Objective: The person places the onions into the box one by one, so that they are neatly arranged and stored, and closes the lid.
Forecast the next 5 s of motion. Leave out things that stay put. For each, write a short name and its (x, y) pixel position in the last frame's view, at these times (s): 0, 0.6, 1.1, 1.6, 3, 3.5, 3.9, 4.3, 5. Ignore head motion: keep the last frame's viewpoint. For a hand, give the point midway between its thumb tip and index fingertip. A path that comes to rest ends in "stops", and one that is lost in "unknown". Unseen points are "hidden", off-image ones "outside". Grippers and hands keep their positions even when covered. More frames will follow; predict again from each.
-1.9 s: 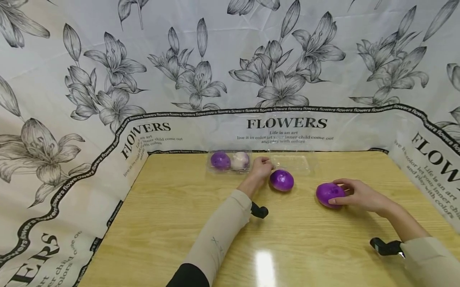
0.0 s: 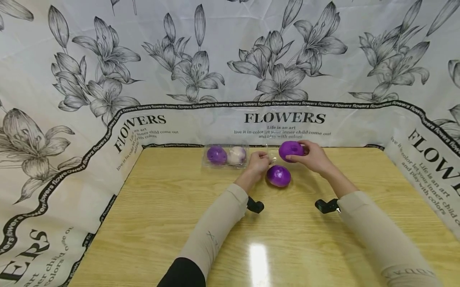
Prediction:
purple onion: (291, 151) (283, 152) (280, 152) stops
right hand: (298, 149) (290, 149) (286, 150) (285, 152) (292, 152) (296, 157) (300, 165) (299, 170) (289, 172)

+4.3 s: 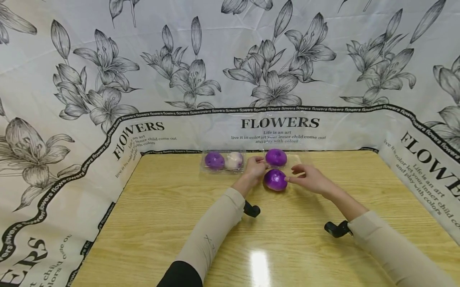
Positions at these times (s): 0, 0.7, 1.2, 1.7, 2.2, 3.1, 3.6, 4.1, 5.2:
purple onion: (275, 180) (275, 180) (274, 180) (277, 183) (287, 178) (299, 166) (299, 158) (299, 154) (297, 154)
right hand: (295, 172) (285, 175) (281, 177) (282, 178) (294, 174) (306, 163) (305, 155) stops

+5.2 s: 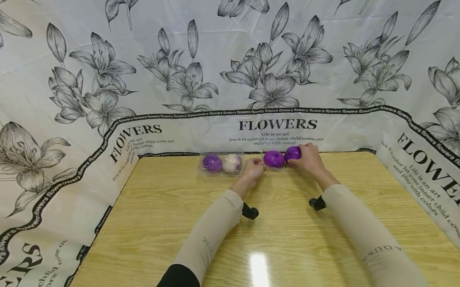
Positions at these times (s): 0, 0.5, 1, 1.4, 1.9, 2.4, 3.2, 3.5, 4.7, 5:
right hand: (300, 155) (299, 158) (301, 149) (311, 132) (314, 121) (314, 117) (314, 123) (316, 129) (315, 151) (315, 154)

